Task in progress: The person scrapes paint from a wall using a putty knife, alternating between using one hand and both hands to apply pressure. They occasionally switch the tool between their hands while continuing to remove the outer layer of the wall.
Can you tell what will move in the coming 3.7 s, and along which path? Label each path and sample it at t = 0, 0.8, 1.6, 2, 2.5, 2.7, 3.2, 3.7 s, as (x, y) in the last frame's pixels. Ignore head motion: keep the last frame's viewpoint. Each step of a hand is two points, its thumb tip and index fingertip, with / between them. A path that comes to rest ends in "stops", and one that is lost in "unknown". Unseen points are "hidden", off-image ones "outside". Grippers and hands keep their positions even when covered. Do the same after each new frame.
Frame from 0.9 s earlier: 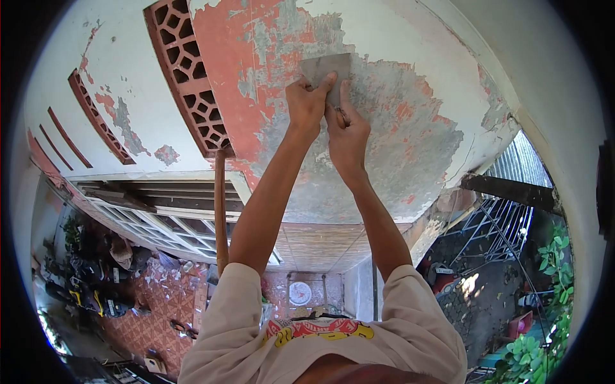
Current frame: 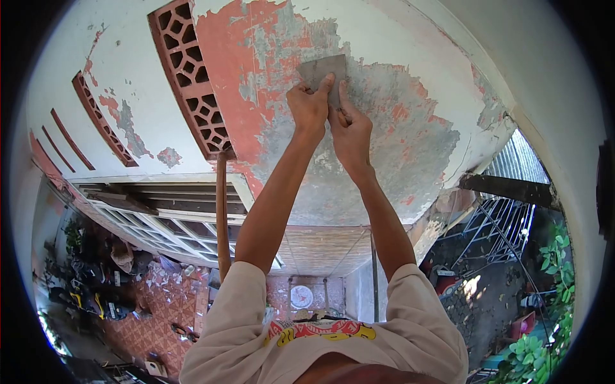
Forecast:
metal putty knife with wooden handle: (326, 78) (322, 65) (293, 223) (298, 211) (287, 180) (284, 178) (292, 180) (313, 167)
left hand: (331, 77)/(326, 88) (324, 61)/(322, 67) (294, 219)/(290, 222) (302, 209)/(299, 215) (288, 181)/(277, 177) (286, 178)/(279, 175) (295, 177)/(294, 178) (315, 164)/(317, 166)
right hand: (329, 109)/(341, 84) (323, 102)/(346, 69) (305, 261)/(304, 252) (300, 284)/(299, 278) (301, 273)/(295, 266) (302, 269)/(297, 263) (312, 240)/(313, 227) (317, 197)/(308, 192)

